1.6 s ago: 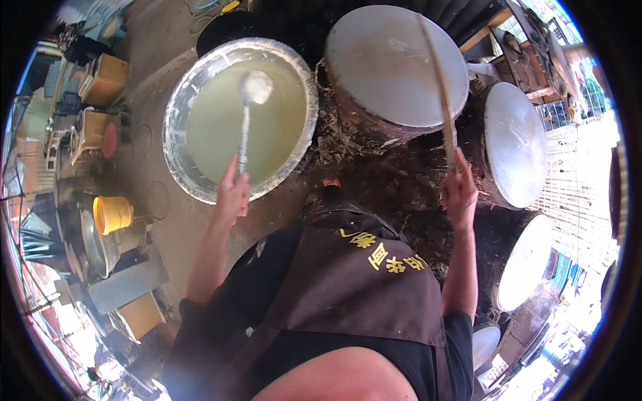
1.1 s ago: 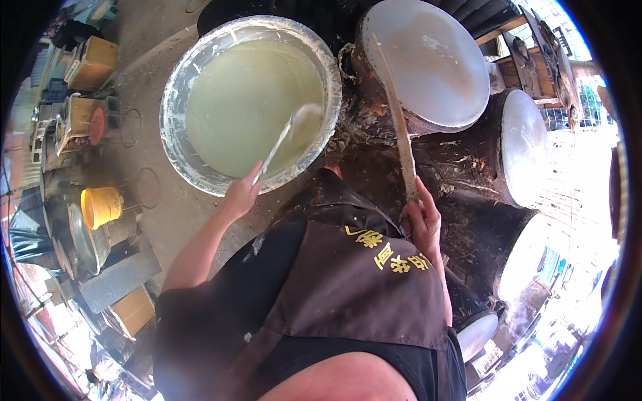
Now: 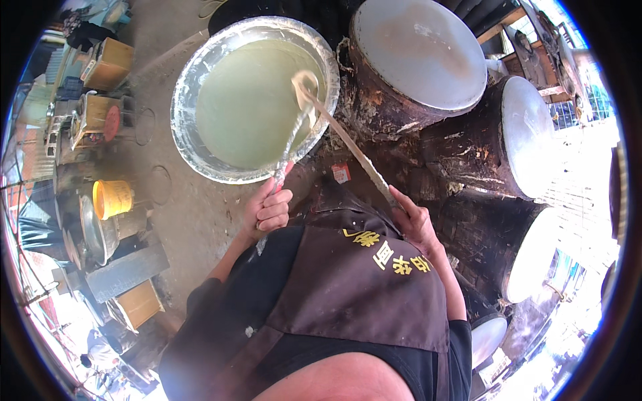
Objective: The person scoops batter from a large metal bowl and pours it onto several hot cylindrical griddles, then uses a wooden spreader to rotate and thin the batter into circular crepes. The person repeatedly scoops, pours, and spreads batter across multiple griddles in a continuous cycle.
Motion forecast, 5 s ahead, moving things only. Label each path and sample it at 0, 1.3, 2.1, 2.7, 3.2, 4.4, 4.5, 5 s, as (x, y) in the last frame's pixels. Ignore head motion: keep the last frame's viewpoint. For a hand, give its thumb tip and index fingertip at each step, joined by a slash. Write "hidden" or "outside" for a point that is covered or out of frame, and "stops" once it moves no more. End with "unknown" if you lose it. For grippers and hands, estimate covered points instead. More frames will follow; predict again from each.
long-handled metal ladle: (294, 132) (433, 92) (545, 156) (552, 78) outside outside outside outside
wooden spreader stick: (349, 143) (458, 137) (531, 198) (534, 192) (530, 162) (533, 133) (533, 145) (552, 155)
left hand: (270, 178)/(290, 162) (381, 115)/(399, 104) (519, 153)/(535, 149) (521, 99)/(521, 82) outside outside (353, 4)/outside (342, 27)/outside
right hand: (397, 211)/(393, 186) (441, 222)/(458, 201) (500, 234)/(515, 224) (502, 211)/(515, 209) (506, 182)/(517, 176) (518, 170)/(525, 156) (523, 181)/(529, 166) (537, 184)/(543, 175)

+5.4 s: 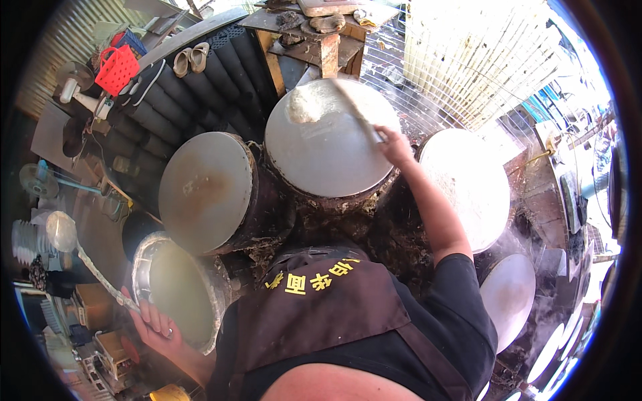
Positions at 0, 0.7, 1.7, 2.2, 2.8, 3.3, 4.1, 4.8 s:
long-handled metal ladle: (92, 269) (94, 270) (94, 282) (95, 284) (98, 275) (100, 247) (122, 218) (145, 209)
wooden spreader stick: (356, 110) (346, 112) (334, 146) (345, 133) (334, 155) (287, 162) (353, 191) (353, 179)
left hand: (133, 313)/(126, 288) (133, 315)/(127, 291) (136, 327)/(129, 301) (138, 332)/(130, 305) (141, 330)/(136, 300) (128, 301)/(129, 276) (136, 280)/(146, 255) (156, 289)/(170, 257)
right hand: (379, 147)/(371, 130) (385, 139)/(372, 128) (395, 144)/(387, 144) (402, 132)/(392, 131) (402, 157)/(391, 158) (308, 225)/(309, 202) (351, 242)/(359, 224) (381, 229)/(380, 215)

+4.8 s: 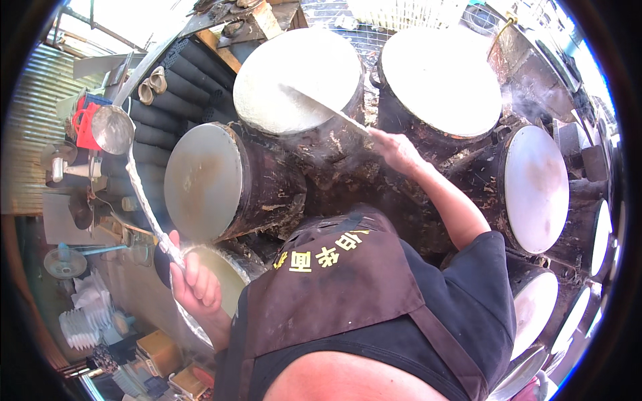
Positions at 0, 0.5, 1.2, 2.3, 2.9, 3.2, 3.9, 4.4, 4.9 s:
long-handled metal ladle: (139, 192) (148, 168) (180, 141) (183, 152) (187, 161) (202, 161) (257, 119) (163, 163) (165, 298)
wooden spreader stick: (329, 108) (341, 76) (337, 83) (290, 94) (298, 67) (322, 95) (292, 130) (267, 144) (244, 191)
left hand: (168, 265)/(175, 232) (172, 248)/(182, 215) (188, 224)/(201, 195) (178, 238)/(197, 213) (177, 236)/(199, 215) (191, 212)/(211, 196) (291, 131)/(286, 137) (163, 220)/(182, 192) (190, 317)/(185, 309)
right hand: (377, 144)/(371, 132) (380, 109)/(372, 96) (349, 112)/(347, 100) (315, 119)/(309, 103) (328, 84)/(315, 73) (373, 113)/(354, 98) (332, 190)/(327, 164) (338, 180)/(315, 160) (289, 217)/(272, 198)

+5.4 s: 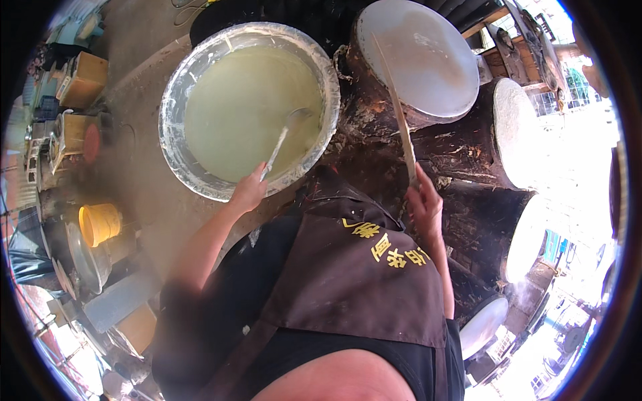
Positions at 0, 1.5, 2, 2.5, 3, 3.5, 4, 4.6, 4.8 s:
long-handled metal ladle: (280, 142) (206, 72) (268, 107) (416, 81) (452, 65) outside (230, 75) (204, 65) (199, 69)
wooden spreader stick: (399, 115) (355, 55) (343, 83) (452, 100) (473, 111) (465, 104) (467, 82) (438, 43) (452, 52)
left hand: (264, 182)/(261, 162) (219, 179)/(215, 123) (266, 160)/(265, 133) (399, 113)/(399, 94) (423, 88)/(431, 67) (395, 41)/(384, 13) (221, 137)/(221, 122) (192, 135)/(207, 109) (199, 154)/(213, 124)
right hand: (412, 191)/(419, 166) (425, 178)/(424, 145) (385, 165)/(378, 137) (456, 185)/(465, 162) (458, 166)/(470, 146) (448, 158)/(461, 140) (447, 121)/(456, 106) (433, 88)/(436, 70) (442, 94)/(446, 81)

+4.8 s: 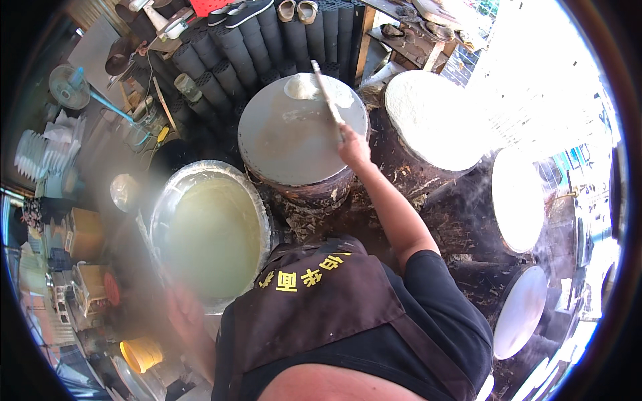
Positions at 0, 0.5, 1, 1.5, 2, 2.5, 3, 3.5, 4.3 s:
long-handled metal ladle: (145, 239) (164, 239) (171, 241) (172, 250) (177, 250) (183, 257) (187, 254) (191, 247) (201, 236)
wooden spreader stick: (328, 100) (299, 100) (287, 112) (316, 110) (309, 91) (296, 126) (308, 122) (295, 113) (363, 138)
left hand: (168, 290)/(170, 268) (190, 296)/(192, 273) (197, 299)/(200, 278) (200, 304)/(205, 302) (204, 304)/(209, 293) (209, 309)/(212, 290) (216, 305)/(217, 288) (217, 301)/(220, 283) (211, 287)/(219, 269)
right hand: (342, 143)/(340, 128) (331, 142)/(322, 126) (323, 135)/(313, 126) (347, 127)/(334, 115) (349, 114)/(337, 103) (354, 123)/(341, 123) (364, 110)/(354, 110) (352, 103)/(343, 105) (404, 163)/(394, 151)

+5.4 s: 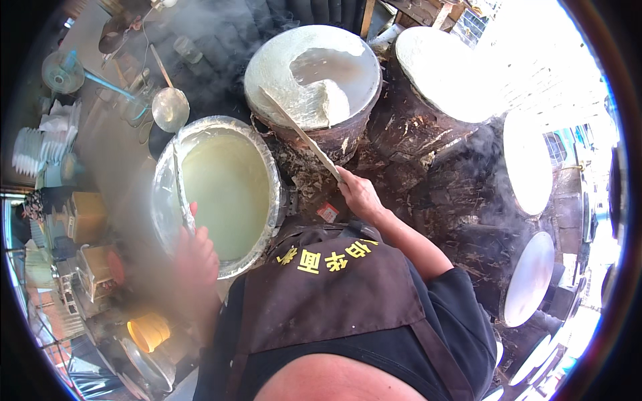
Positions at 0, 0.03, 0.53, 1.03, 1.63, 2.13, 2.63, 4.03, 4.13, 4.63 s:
long-handled metal ladle: (179, 172) (182, 169) (192, 171) (198, 159) (227, 127) (247, 117) (250, 115) (248, 138) (253, 138) (257, 146)
wooden spreader stick: (303, 135) (306, 134) (337, 124) (354, 102) (346, 43) (366, 48) (345, 55) (347, 56) (326, 65) (314, 83)
left hand: (180, 230)/(196, 211) (183, 229)/(199, 209) (193, 230)/(208, 208) (198, 222)/(213, 199) (218, 200)/(238, 179) (234, 185)/(251, 173) (238, 185)/(254, 169) (234, 214)/(255, 193) (237, 215)/(258, 196) (244, 215)/(266, 195)
right hand: (347, 181)/(345, 164) (346, 185)/(343, 169) (381, 164)/(375, 151) (397, 140)/(390, 128) (375, 76)/(372, 71) (386, 99)/(381, 83) (365, 104)/(359, 82) (370, 102)/(361, 88) (358, 108)/(346, 92) (363, 113)/(344, 99)

